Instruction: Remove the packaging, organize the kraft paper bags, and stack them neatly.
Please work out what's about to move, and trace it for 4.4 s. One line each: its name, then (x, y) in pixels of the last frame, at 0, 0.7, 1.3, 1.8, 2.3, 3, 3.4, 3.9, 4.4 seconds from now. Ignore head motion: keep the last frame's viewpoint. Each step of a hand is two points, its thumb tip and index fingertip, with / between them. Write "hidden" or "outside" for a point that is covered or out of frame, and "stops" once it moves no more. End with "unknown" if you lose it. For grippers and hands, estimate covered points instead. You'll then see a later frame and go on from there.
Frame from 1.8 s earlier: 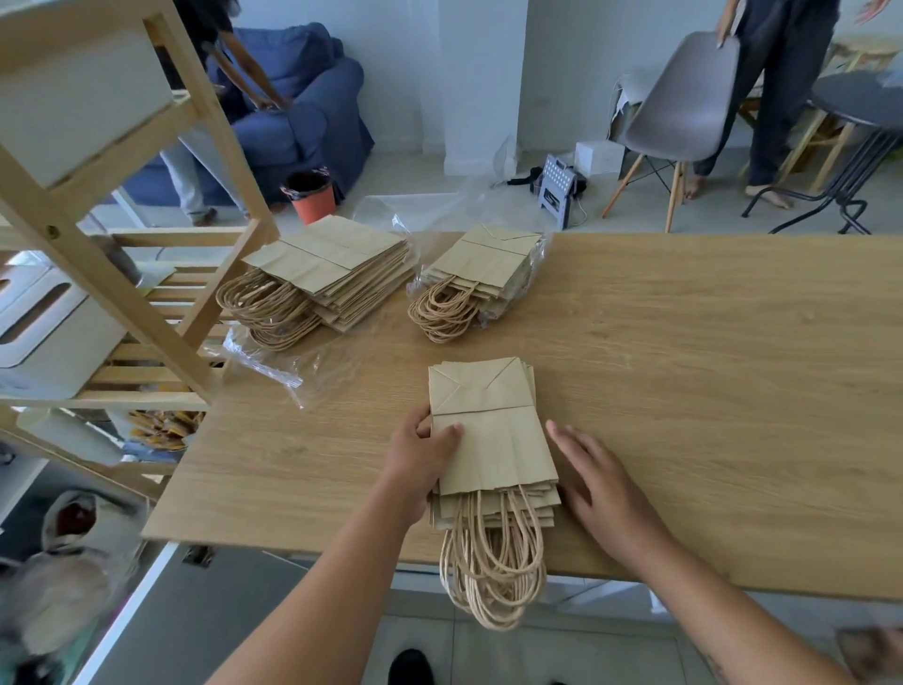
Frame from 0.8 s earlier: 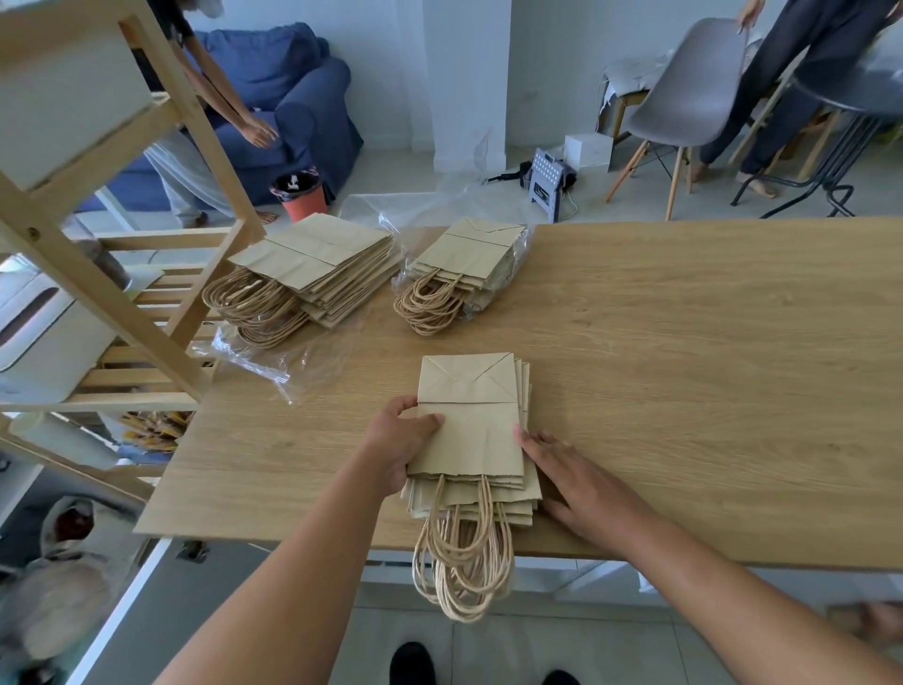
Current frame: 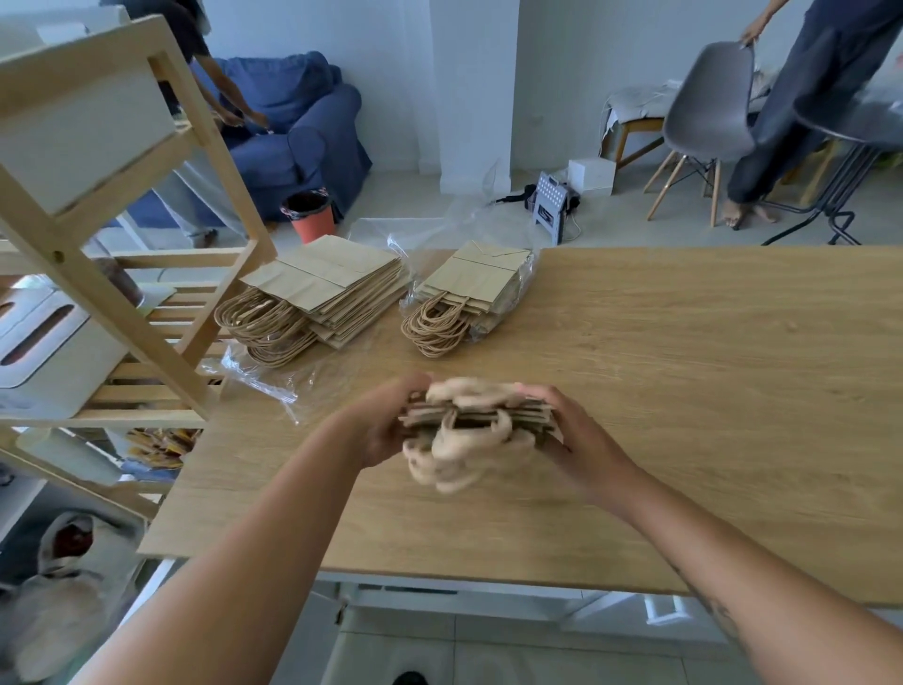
stack of small kraft paper bags: (477, 424) (482, 362) (476, 362) (475, 367) (478, 367) (485, 373) (486, 370) (480, 362) (478, 362)
left hand: (438, 387)/(449, 407) (474, 395)/(443, 339) (471, 395)/(444, 303) (460, 391)/(435, 299) (466, 386)/(451, 302) (472, 398)/(445, 330) (478, 379)/(431, 324) (468, 386)/(455, 334) (455, 370)/(428, 326)
right hand: (513, 431)/(506, 394) (502, 378)/(525, 334) (482, 388)/(514, 310) (485, 390)/(518, 307) (481, 385)/(515, 292) (563, 308)/(536, 307) (554, 302)/(536, 297) (505, 374)/(524, 321) (494, 359)/(518, 318)

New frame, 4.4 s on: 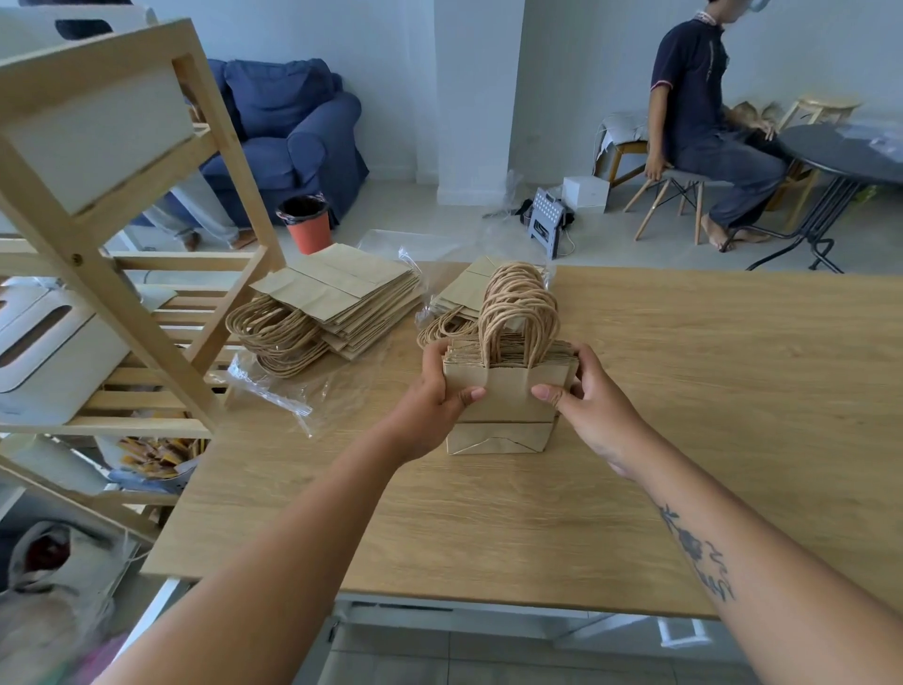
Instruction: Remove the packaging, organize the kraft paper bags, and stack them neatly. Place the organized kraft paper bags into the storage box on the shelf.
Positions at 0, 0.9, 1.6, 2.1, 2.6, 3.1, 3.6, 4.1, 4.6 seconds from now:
stack of small kraft paper bags: (506, 381) (470, 298) outside outside outside outside outside outside outside
left hand: (484, 388)/(453, 343) (431, 308)/(414, 271) outside outside outside outside (5, 75)/outside outside outside
right hand: (528, 380)/(547, 338) (499, 293)/(504, 259) outside outside (5, 83)/outside (52, 93)/outside (100, 73)/(112, 60) (87, 27)/(95, 32) (142, 3)/outside

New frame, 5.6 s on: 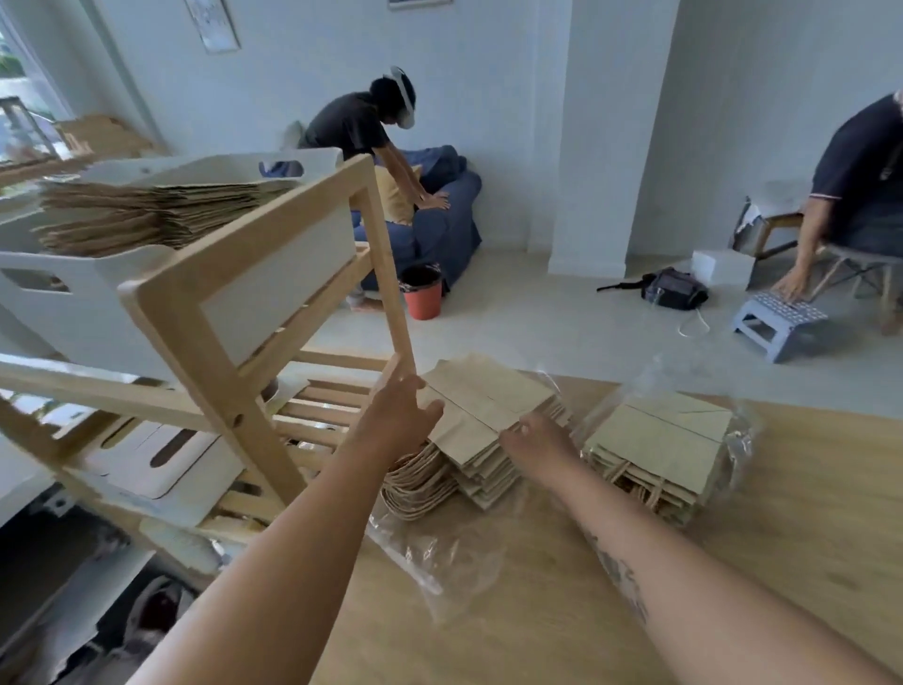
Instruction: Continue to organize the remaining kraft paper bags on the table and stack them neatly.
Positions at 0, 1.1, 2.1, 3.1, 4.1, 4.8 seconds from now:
stack of large kraft paper bags: (476, 408) (494, 440) (490, 394) (535, 627) (638, 676) outside
left hand: (445, 402)/(424, 375) (467, 392)/(439, 382) (462, 359)/(430, 371) outside outside/(545, 636) outside/(595, 628)
right hand: (506, 430)/(510, 439) (492, 432)/(506, 443) (530, 383)/(535, 391) outside outside outside

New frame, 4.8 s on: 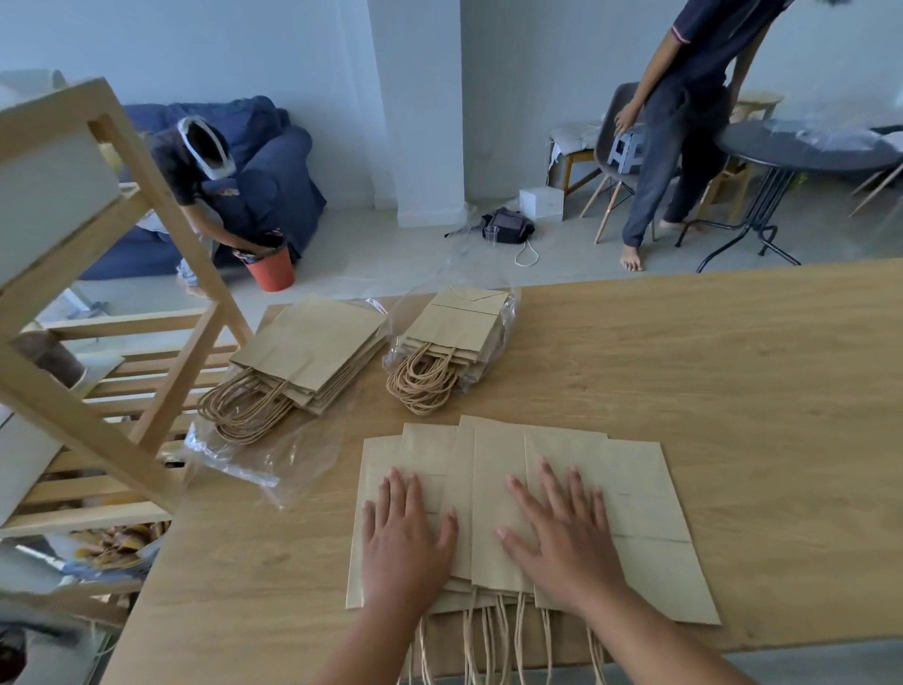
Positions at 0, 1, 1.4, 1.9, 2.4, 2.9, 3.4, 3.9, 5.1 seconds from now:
stack of large kraft paper bags: (511, 520) (526, 516) (532, 516) (534, 517) (531, 518) (528, 516) (519, 515) (494, 519) (447, 541)
left hand: (447, 502)/(408, 462) (451, 519)/(431, 469) (470, 513)/(437, 462) (452, 487)/(392, 457) (477, 500)/(418, 454) (460, 489)/(404, 450) (444, 489)/(381, 465) (433, 482)/(377, 476) (378, 523)/(394, 512)
right hand: (500, 526)/(512, 469) (489, 524)/(503, 463) (547, 520)/(562, 464) (552, 531)/(567, 473) (548, 529)/(564, 474) (585, 495)/(602, 446) (587, 506)/(611, 465) (537, 508)/(567, 466) (508, 518)/(525, 480)

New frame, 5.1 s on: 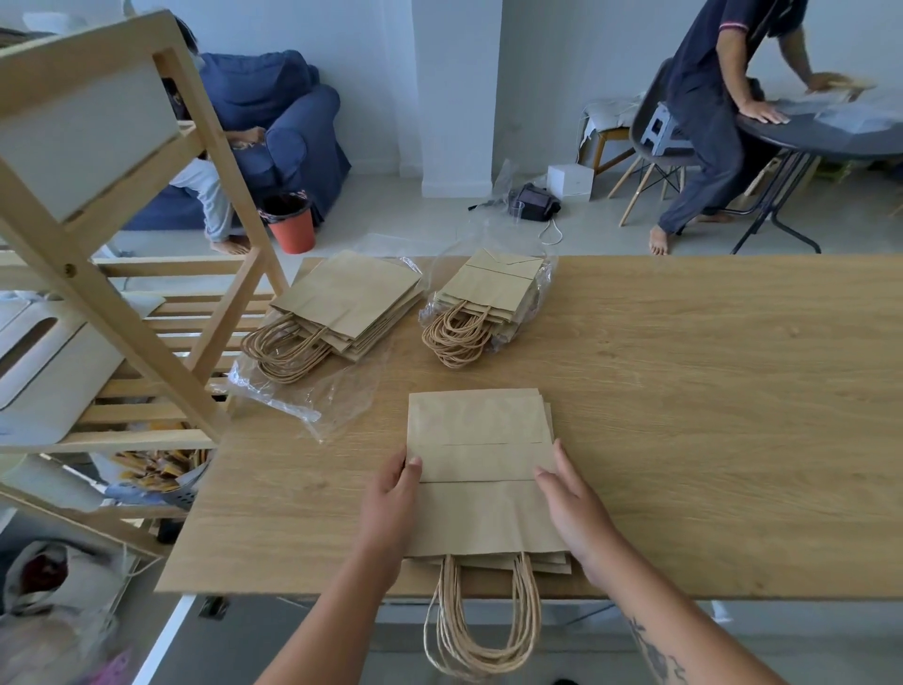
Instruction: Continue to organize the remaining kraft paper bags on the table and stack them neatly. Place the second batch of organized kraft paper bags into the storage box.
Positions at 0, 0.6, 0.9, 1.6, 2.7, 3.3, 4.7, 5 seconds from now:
stack of large kraft paper bags: (480, 480) (483, 491) (482, 486) (495, 480) (481, 384) (482, 329) (368, 166) outside
left hand: (416, 458)/(431, 449) (406, 497)/(416, 478) (411, 507)/(417, 491) (390, 517)/(395, 443) (428, 376)/(429, 347) (424, 331)/(422, 309) (266, 184)/(254, 168) unknown
right hand: (539, 463)/(554, 433) (566, 508)/(585, 482) (550, 509)/(573, 496) (567, 491)/(552, 476) (513, 381)/(539, 331) (526, 325)/(526, 311) (402, 124)/(396, 87) outside

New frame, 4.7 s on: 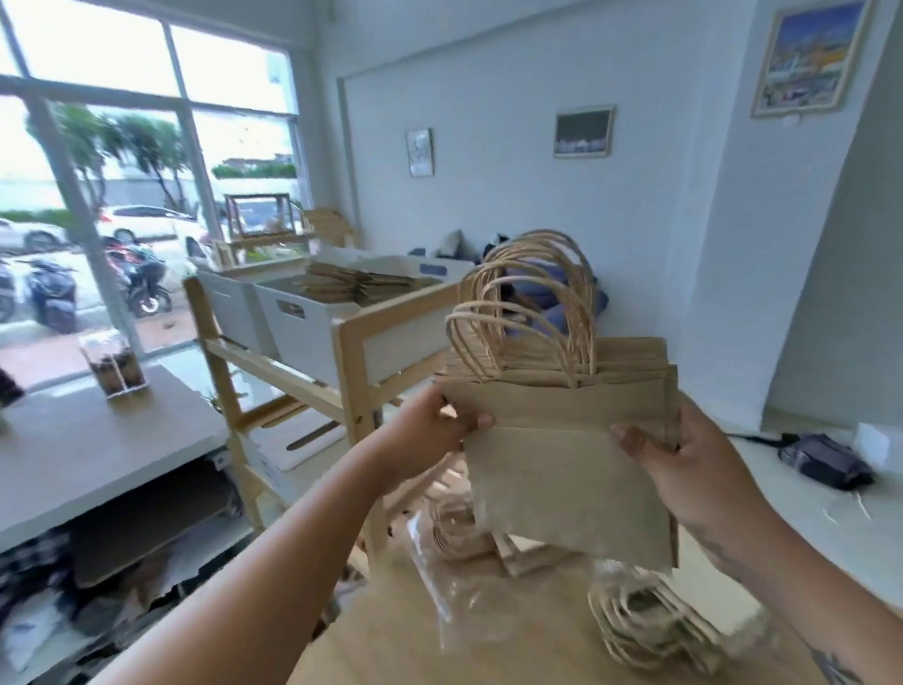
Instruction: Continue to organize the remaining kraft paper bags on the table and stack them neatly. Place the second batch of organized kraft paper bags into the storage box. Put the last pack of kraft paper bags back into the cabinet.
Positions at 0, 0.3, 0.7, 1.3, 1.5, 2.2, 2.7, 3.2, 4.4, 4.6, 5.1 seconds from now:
stack of large kraft paper bags: (567, 445) (461, 241) (277, 158) (250, 237) (266, 253) (293, 292) (270, 277) hidden hidden hidden hidden
plastic-wrapped pack of small kraft bags: (684, 607) hidden hidden hidden hidden hidden hidden hidden (685, 571) (694, 571) (702, 592)
left hand: (489, 421)/(487, 404) (383, 217)/(313, 84) (216, 157)/(214, 111) (225, 252)/(216, 246) (241, 271)/(241, 259) (281, 302)/(289, 290) (267, 255)/(269, 248) (358, 218)/(355, 197) (588, 524)/(588, 495) (638, 519)/(640, 517) (673, 590)/(636, 538)
right hand: (612, 419)/(616, 391) (510, 230)/(506, 209) (348, 165)/(347, 163) (298, 241)/(291, 238) (310, 256)/(306, 252) (322, 294)/(335, 283) (320, 253)/(309, 240) (428, 246)/(435, 225) (647, 538)/(691, 524) (696, 580)/(718, 593) (721, 593)/(719, 612)

